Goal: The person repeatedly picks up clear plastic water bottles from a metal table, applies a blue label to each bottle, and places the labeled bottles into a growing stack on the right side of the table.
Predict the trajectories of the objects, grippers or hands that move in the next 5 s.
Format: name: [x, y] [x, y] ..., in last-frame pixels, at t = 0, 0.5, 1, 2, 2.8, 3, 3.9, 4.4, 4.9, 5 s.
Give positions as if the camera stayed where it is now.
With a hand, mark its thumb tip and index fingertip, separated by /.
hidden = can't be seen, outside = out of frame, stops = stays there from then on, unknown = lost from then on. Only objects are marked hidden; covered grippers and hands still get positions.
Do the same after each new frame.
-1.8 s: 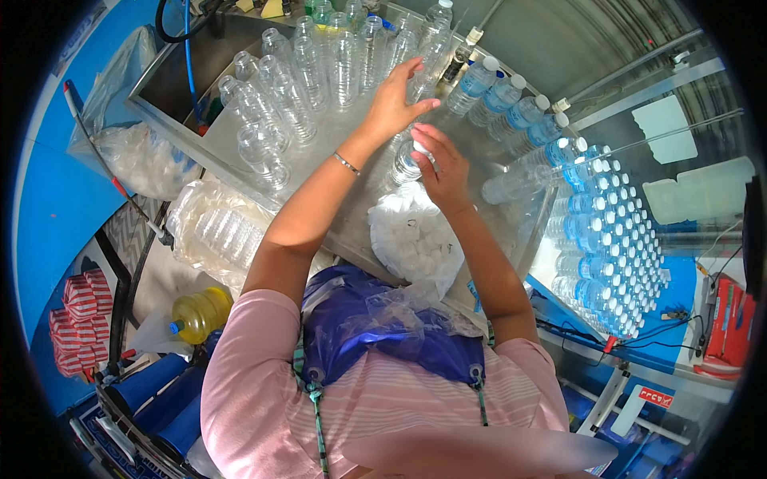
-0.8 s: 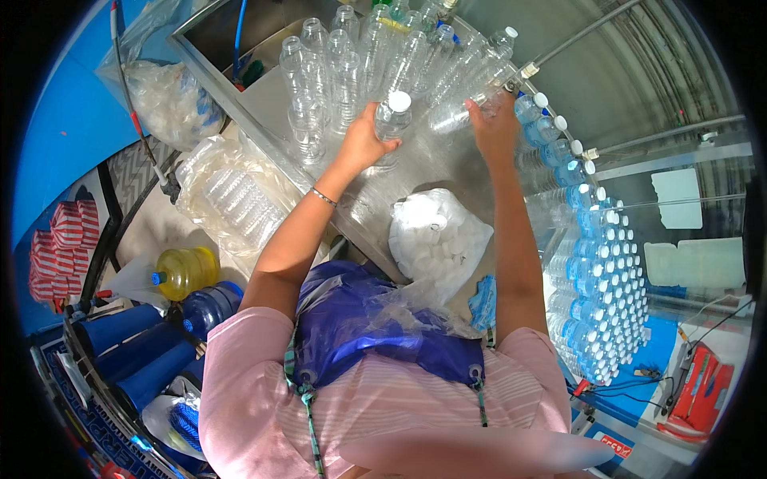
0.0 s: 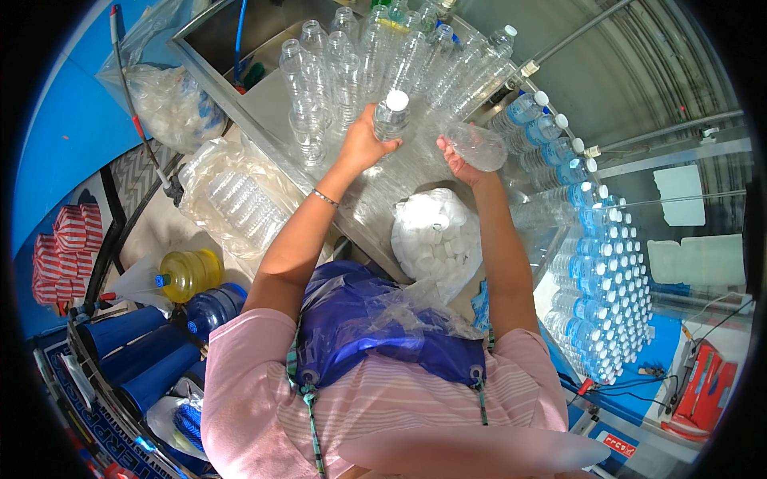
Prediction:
clear plastic water bottle: [388, 120] [389, 121] [391, 122] [449, 223] [508, 203] [505, 166] [503, 174] [504, 169] [509, 192] [528, 224]
clear plastic water bottle: [472, 145] [494, 141] [456, 124] stops
blue label sleeve: hidden hidden hidden hidden hidden hidden [500, 209] [509, 162] [512, 194] [538, 225]
white bottle cap: [397, 101] [396, 101] [400, 100] [518, 198] [542, 196] [523, 151] [523, 163] [536, 179] [549, 197] [580, 229]
left hand: [399, 141]/[383, 111] [400, 143]/[384, 110] [401, 148]/[384, 117] [453, 246]/[475, 222] [484, 223]/[494, 176] [501, 195]/[505, 149] [499, 212]/[494, 197] [512, 186]/[522, 140] [484, 193]/[500, 151] [426, 168]/[428, 134]
right hand: [473, 125]/[441, 131] [495, 108]/[462, 112] [453, 109]/[484, 97] [526, 183]/[515, 182] [541, 224]/[529, 222] [505, 280]/[513, 274] [511, 206]/[515, 206] [525, 167]/[527, 159] [543, 190]/[548, 187] [572, 217]/[573, 216]

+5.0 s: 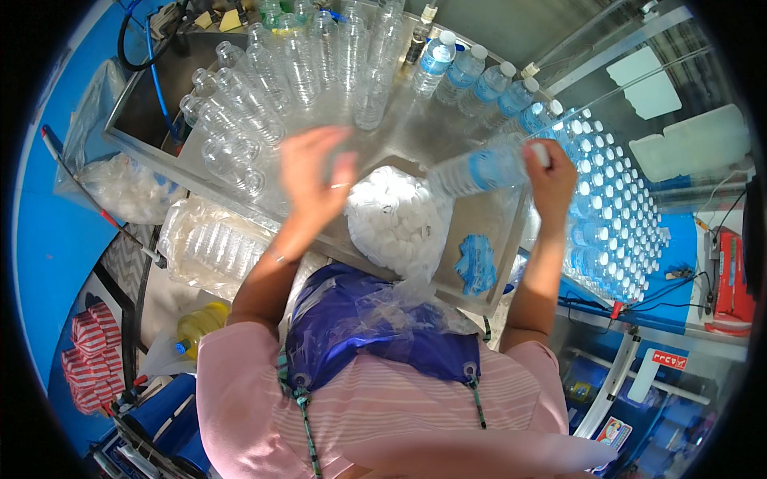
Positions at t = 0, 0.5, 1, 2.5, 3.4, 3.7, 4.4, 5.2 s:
clear plastic water bottle: [482, 170] [545, 159] [552, 159] stops
clear plastic water bottle: [232, 166] [227, 165] [398, 138] [450, 98] [450, 98] [450, 98] [472, 112] [509, 145]
clear plastic water bottle: [500, 149] [500, 149] [500, 149] [500, 149] [493, 152] [462, 159] [456, 165] [456, 165]
blue label sleeve: [493, 168] [552, 157] stops
white bottle cap: [538, 156] [574, 150] [576, 149] [576, 149] [576, 149] [576, 149] hidden hidden
white bottle cap: hidden hidden hidden hidden [486, 170] [482, 161] [493, 150] [474, 155]
left hand: [343, 159]/[325, 128] [251, 172]/[215, 170] [395, 164]/[381, 124] [444, 187]/[448, 151] [468, 174]/[471, 135] [451, 184]/[452, 143] [455, 128]/[459, 99] [447, 155]/[470, 130]
right hand: [523, 146]/[526, 145] [565, 141]/[577, 149] [499, 181]/[499, 173] [427, 239]/[426, 227] [488, 166]/[486, 161] [487, 158]/[478, 149] [490, 160]/[496, 144] [491, 152]/[517, 130]

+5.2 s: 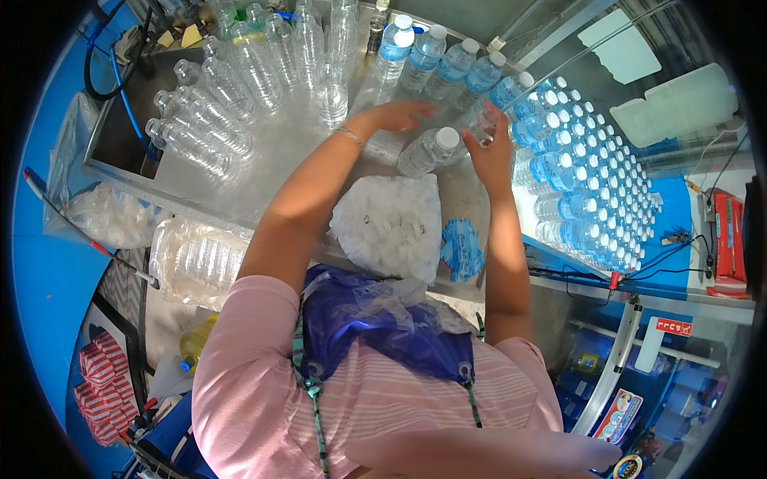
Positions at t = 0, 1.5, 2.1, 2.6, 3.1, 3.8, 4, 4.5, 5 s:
clear plastic water bottle: [479, 123] [475, 161] [459, 149] [438, 151] stops
clear plastic water bottle: [427, 152] [402, 104] [400, 99] [397, 105] [396, 110] [400, 99] [406, 93] [405, 108] [390, 167]
blue label sleeve: hidden hidden hidden hidden [461, 224] [434, 81] [402, 90] [397, 112] [392, 160]
white bottle cap: [447, 138] [411, 85] [409, 80] [410, 79] [409, 79] [414, 80] [420, 76] [430, 81] [439, 97]
left hand: [418, 141]/[440, 113] [404, 133]/[393, 99] [403, 128]/[393, 94] [393, 136]/[376, 101] [424, 192]/[431, 181] [409, 118]/[387, 75] [417, 107]/[398, 57] [405, 134]/[387, 85] [391, 197]/[408, 171]
right hand: [462, 132]/[487, 107] [481, 151]/[459, 154] [472, 134]/[494, 117] [470, 183]/[494, 167] [465, 219]/[468, 214] [441, 93]/[443, 84] [412, 85]/[409, 69] [413, 85]/[416, 69] [446, 90]/[429, 85]

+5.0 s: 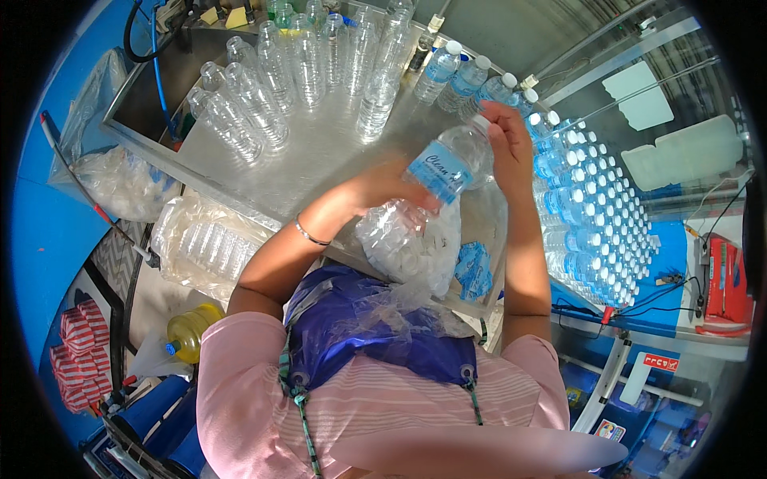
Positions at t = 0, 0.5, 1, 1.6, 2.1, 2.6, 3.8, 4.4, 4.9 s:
clear plastic water bottle: [431, 180] [415, 187] [476, 224] [531, 157] [536, 165] hidden hidden hidden hidden
clear plastic water bottle: [232, 129] [232, 129] [232, 129] [232, 129] [232, 129] [232, 129] [327, 88] [334, 89] [334, 89]
blue label sleeve: [440, 172] [422, 182] [484, 222] [535, 154] [545, 163] hidden hidden hidden hidden
white bottle cap: [482, 123] [466, 155] [523, 200] [551, 138] hidden hidden hidden hidden hidden
white bottle cap: hidden hidden hidden hidden hidden [429, 216] [402, 226] stops
left hand: [434, 206]/[446, 186] [408, 217]/[406, 178] [439, 245]/[452, 193] [425, 237]/[434, 209] [396, 213]/[398, 190] [392, 210]/[397, 188] [335, 105]/[308, 83] [391, 115]/[356, 81] [389, 115]/[359, 85]
right hand: [495, 119]/[478, 111] [464, 136]/[462, 144] [508, 185]/[522, 192] [537, 134]/[554, 139] [508, 190]/[510, 186] [428, 225]/[426, 208] [402, 231]/[393, 217] [403, 229]/[392, 223] [400, 225]/[391, 220]

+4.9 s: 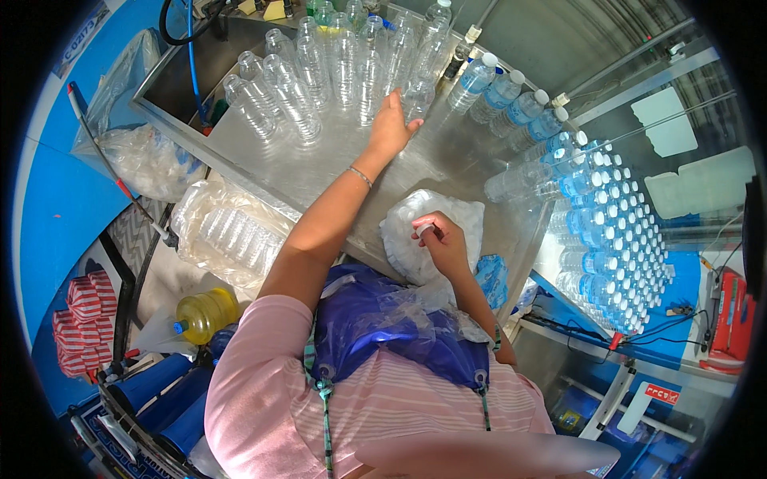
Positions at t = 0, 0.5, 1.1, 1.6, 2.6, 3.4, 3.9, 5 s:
clear plastic water bottle: [417, 103] [417, 103] [417, 109] [409, 127] [404, 157] [384, 136] [351, 115] [352, 115]
clear plastic water bottle: [369, 90] [369, 90] [369, 90] [369, 90] [405, 97] [427, 86] [417, 96] [450, 129]
white bottle cap: [423, 229] [421, 227] [436, 123] [431, 126] [417, 135] [393, 119] [357, 93] [355, 94]
left hand: [422, 121]/[394, 89] [420, 122]/[396, 90] [417, 135]/[396, 104] [415, 144]/[397, 113] [402, 120]/[387, 92] [397, 156]/[375, 121] [368, 131]/[341, 104] [367, 131]/[343, 104]
right hand: [424, 230]/[415, 225] [419, 226]/[412, 222] [435, 118]/[428, 112] [413, 97]/[402, 95] [413, 151]/[408, 127] [409, 91]/[434, 64] [411, 87]/[439, 64] [442, 94]/[415, 109]

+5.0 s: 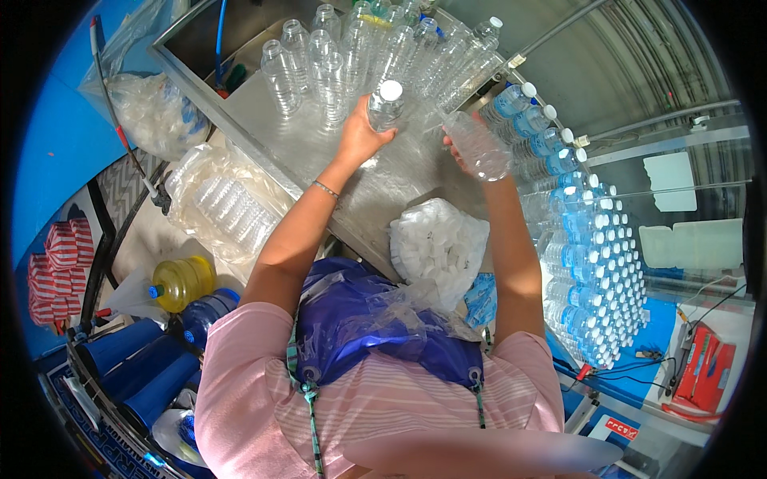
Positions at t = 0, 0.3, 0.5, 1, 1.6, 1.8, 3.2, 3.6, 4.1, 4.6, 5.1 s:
clear plastic water bottle: [383, 110] [383, 110] [384, 110] [444, 173] [430, 221] [439, 245] [488, 168] [488, 169] [487, 164] [516, 165] [544, 173]
clear plastic water bottle: [477, 146] [449, 125] [445, 121] stops
blue label sleeve: hidden hidden hidden hidden hidden hidden [500, 243] [524, 183] [484, 165] [516, 166] [545, 173]
white bottle cap: [391, 90] [389, 90] [391, 90] [480, 130] [500, 192] [519, 214] [509, 154] [509, 155] [505, 154] [535, 156] [564, 166]
left hand: [396, 129]/[376, 97] [396, 131]/[375, 98] [396, 132]/[374, 102] [434, 201]/[444, 177] [428, 242]/[447, 217] [428, 254]/[459, 255] [499, 242]/[507, 232] [485, 196]/[486, 156] [480, 183]/[486, 134] [506, 184]/[512, 150] [532, 187]/[532, 157]
right hand: [475, 110]/[445, 118] [443, 116]/[465, 95] [443, 111]/[472, 91] [495, 131]/[476, 115] [510, 174]/[495, 176] [534, 207]/[512, 198] [498, 245]/[508, 240] [516, 185]/[523, 183] [472, 215]/[476, 208] [436, 262]/[438, 255] [448, 260]/[448, 245]

